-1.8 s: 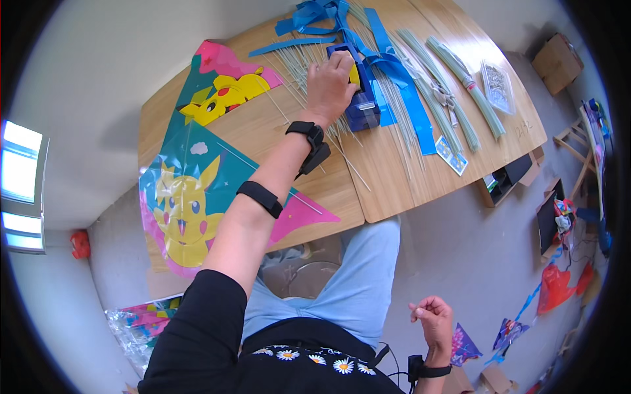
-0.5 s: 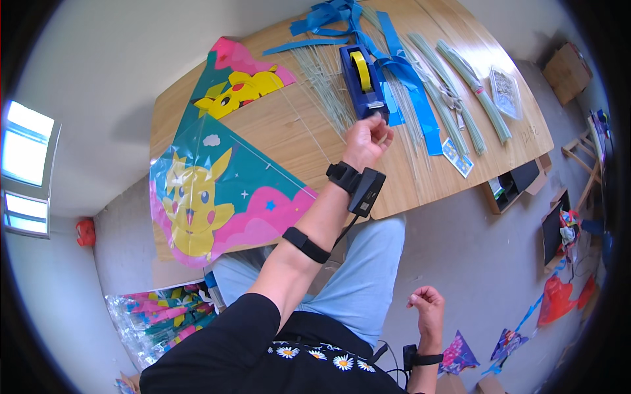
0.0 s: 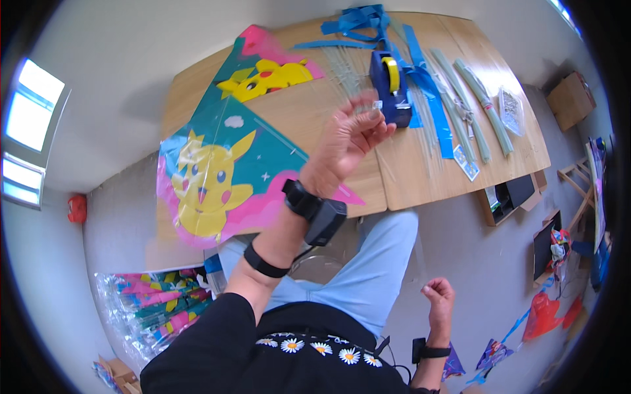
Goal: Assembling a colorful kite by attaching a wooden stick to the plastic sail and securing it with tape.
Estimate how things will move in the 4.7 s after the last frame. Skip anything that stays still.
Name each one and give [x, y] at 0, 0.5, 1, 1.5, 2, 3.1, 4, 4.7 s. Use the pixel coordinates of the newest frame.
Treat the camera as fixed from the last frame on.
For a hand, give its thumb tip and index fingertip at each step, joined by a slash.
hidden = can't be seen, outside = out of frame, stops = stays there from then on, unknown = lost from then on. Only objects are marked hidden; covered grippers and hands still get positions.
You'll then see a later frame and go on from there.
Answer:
long clear tape strip: [409, 202] [252, 174] [233, 172] [261, 147] [287, 142] [297, 148] stops
left hand: [372, 107]/[372, 102] [142, 135]/[141, 132] [152, 145]/[149, 142] [182, 108]/[180, 104] [220, 104]/[218, 101] [245, 110]/[244, 109] stops
right hand: [427, 287]/[430, 285] [382, 244]/[384, 242] [357, 227]/[360, 224] [360, 206]/[360, 209] [363, 196]/[367, 199] stops

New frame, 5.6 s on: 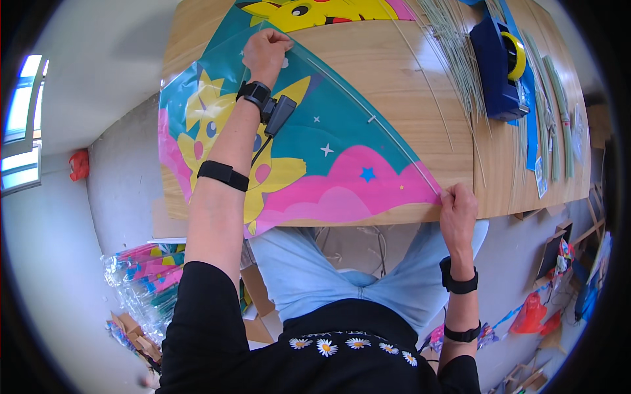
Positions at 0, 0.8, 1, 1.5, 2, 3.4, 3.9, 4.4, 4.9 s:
thin kite stick: [376, 118] [376, 118] [376, 118] [375, 119] [377, 118] [373, 100] [364, 97] [373, 111] [376, 114]
long clear tape strip: [373, 112] [373, 115] [373, 116] [373, 116] [378, 121] hidden [357, 95] [367, 109] [375, 116]
left hand: [288, 44]/[286, 42] [290, 46]/[287, 45] [292, 45]/[287, 45] [298, 53]/[296, 42] [306, 81]/[304, 61] [314, 85]/[311, 64] [313, 84]/[309, 62] [339, 110]/[338, 83] [341, 119]/[342, 92]

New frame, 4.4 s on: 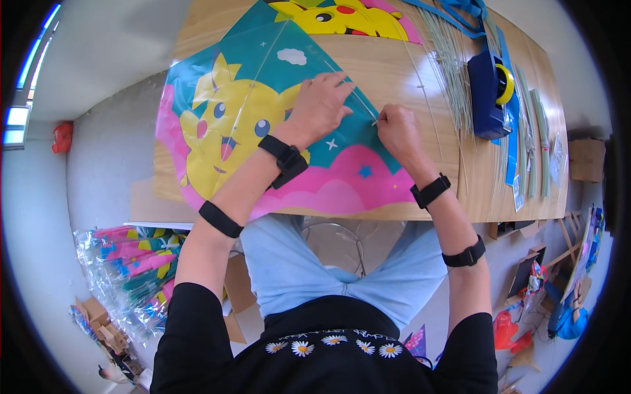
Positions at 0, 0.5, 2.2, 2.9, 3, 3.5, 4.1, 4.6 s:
Pikachu kite sail: [266, 128] [267, 124] [260, 122] [255, 119] [255, 119] [255, 121] [265, 123] [267, 127]
thin kite stick: [374, 118] [376, 121] [368, 136] stops
short clear tape piece: hidden hidden [501, 122] [495, 139] [495, 143] [493, 135] [401, 147] [371, 143]
left hand: [345, 111]/[349, 88] [345, 120]/[350, 96] [332, 134]/[345, 106] [331, 134]/[344, 107] [330, 133]/[344, 107] [331, 134]/[344, 106] [336, 127]/[341, 106] [356, 192]/[362, 174]
right hand: [384, 119]/[382, 120] [412, 163]/[412, 164] [506, 112]/[504, 118] [501, 142]/[492, 139] [502, 146]/[491, 145] [493, 135]/[490, 135] [405, 146]/[408, 153] [377, 141]/[383, 146]

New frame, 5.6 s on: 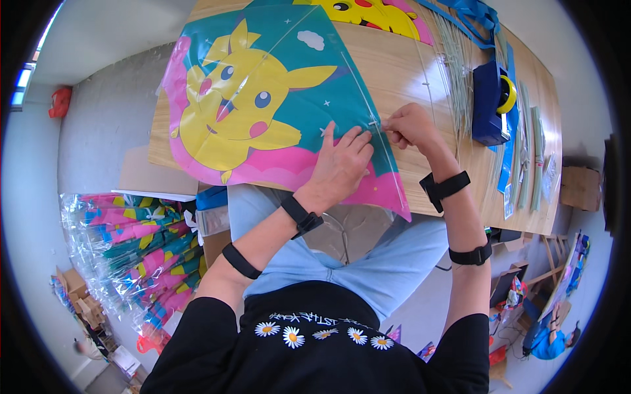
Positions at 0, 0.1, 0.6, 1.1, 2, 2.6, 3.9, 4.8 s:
short clear tape piece: hidden hidden hidden hidden [499, 134] [491, 147] [368, 117] [370, 120]
left hand: [361, 169]/[369, 148] [361, 170]/[368, 149] [361, 167]/[369, 148] [361, 171]/[368, 150] [358, 171]/[363, 149] [357, 171]/[362, 149] [347, 163]/[346, 147] [360, 157]/[359, 143]
right hand: [384, 125]/[390, 133] [399, 115]/[404, 124] [378, 127]/[381, 128] [385, 120]/[386, 122] [505, 126]/[504, 130] [499, 152]/[491, 149] [377, 115]/[382, 117] [374, 116]/[377, 114]

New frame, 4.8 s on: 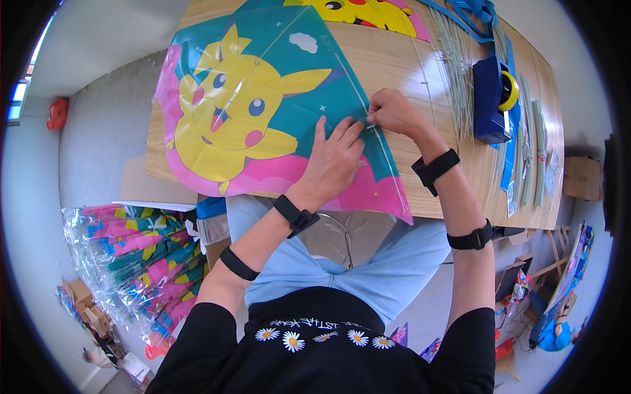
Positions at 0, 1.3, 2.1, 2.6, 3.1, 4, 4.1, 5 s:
Pikachu kite sail: [265, 110] [267, 106] [260, 120] [274, 99] [266, 91] [266, 99] [262, 100] [262, 113]
thin kite stick: [374, 125] [363, 109] [373, 125] stops
left hand: [359, 162]/[358, 148] [360, 164]/[361, 140] [360, 142]/[352, 125] [388, 108]/[393, 87] [380, 115]/[391, 84] [367, 120]/[374, 88] [366, 119]/[374, 89] [307, 307]/[305, 289]
right hand: [372, 118]/[375, 116] [368, 114]/[371, 115] [437, 214]/[439, 214] [557, 87]/[581, 91] unknown

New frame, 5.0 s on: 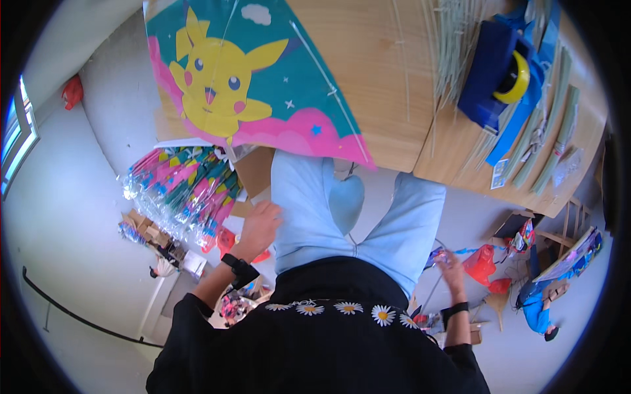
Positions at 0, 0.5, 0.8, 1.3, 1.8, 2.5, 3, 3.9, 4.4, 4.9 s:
Pikachu kite sail: [242, 79] [242, 79] [242, 79] [242, 79] [243, 76] [250, 66] [256, 57] [260, 59] [279, 75] [259, 5]
thin kite stick: [333, 91] [333, 91] [333, 91] [333, 91] [333, 91] [334, 81] [345, 65] [348, 71] [281, 36] hidden
round metal-framed stool: hidden [334, 173] [326, 165] [327, 153] stops
left hand: [284, 226]/[284, 214] [261, 285]/[264, 284] [256, 267]/[259, 264] [260, 212]/[263, 209] [257, 160]/[253, 148] [299, 138]/[293, 117] [237, 110]/[214, 96] [240, 114]/[223, 100] [311, 137]/[317, 117] [318, 21]/[313, 2]
right hand: [438, 261]/[445, 253] [394, 302]/[395, 300] [378, 270]/[378, 270] [411, 210]/[409, 211] [341, 130]/[352, 112] [334, 104]/[341, 86] [372, 120]/[382, 117] [375, 114]/[381, 116] [365, 64]/[339, 39] [292, 136]/[287, 118]

